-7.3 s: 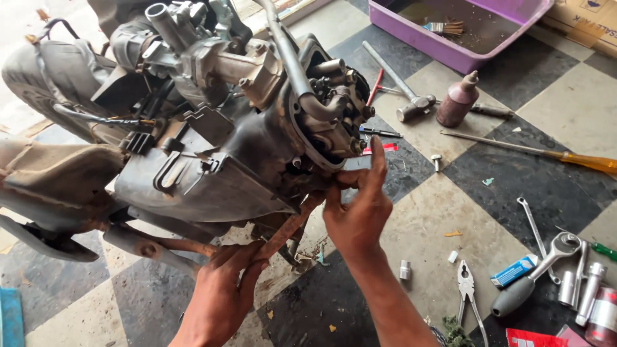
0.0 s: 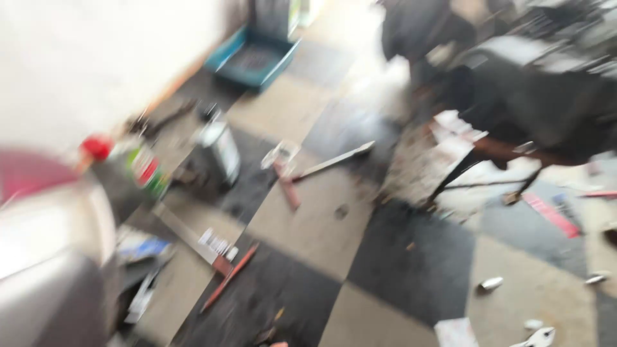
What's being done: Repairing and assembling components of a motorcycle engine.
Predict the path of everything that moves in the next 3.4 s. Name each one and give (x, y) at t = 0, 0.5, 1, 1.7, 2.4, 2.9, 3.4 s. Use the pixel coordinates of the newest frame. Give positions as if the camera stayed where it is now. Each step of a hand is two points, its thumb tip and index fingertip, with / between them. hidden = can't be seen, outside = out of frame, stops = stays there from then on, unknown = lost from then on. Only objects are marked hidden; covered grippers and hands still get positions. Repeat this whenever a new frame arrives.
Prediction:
small metal nut: hidden hidden hidden outside (518, 266) (538, 284) hidden
small dark rag: hidden hidden hidden hidden (393, 299) (367, 327) (360, 319)
left hand: (290, 320)/(295, 326) (401, 239)/(398, 236) (521, 218)/(514, 215) outside (416, 319)/(408, 307) outside/(364, 341) outside/(367, 327)

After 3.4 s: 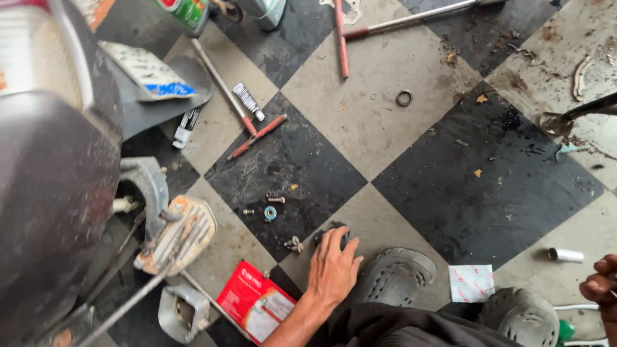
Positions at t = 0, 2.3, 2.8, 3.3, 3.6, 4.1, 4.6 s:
bunch of small bolts: (293, 244) (273, 217) (289, 209) (311, 198) hidden hidden hidden
left hand: (359, 260)/(355, 240) (297, 217)/(260, 202) (278, 175)/(251, 163) (469, 177)/(470, 150) (465, 251)/(473, 240) (516, 266)/(528, 261) outside

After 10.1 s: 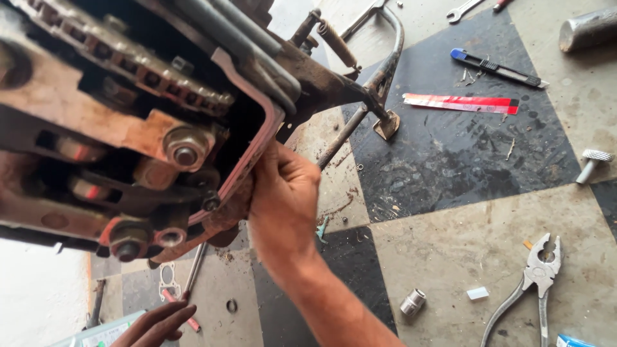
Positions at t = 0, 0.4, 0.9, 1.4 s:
right hand: (267, 141)/(234, 168) (270, 132)/(235, 160) (264, 141)/(239, 156) (252, 149)/(226, 145)

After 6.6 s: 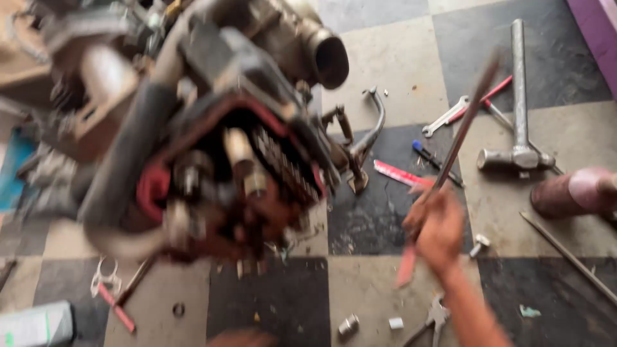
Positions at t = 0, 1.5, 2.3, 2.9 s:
T-handle socket wrench with red grip: (455, 149) (332, 282) (331, 285) (350, 287)
left hand: outside/(291, 327) (320, 256)/(320, 231) (335, 263)/(332, 253) (336, 251)/(333, 242)
right hand: (430, 188)/(409, 192) (326, 293)/(326, 273) (351, 341)/(360, 305) (378, 334)/(376, 320)

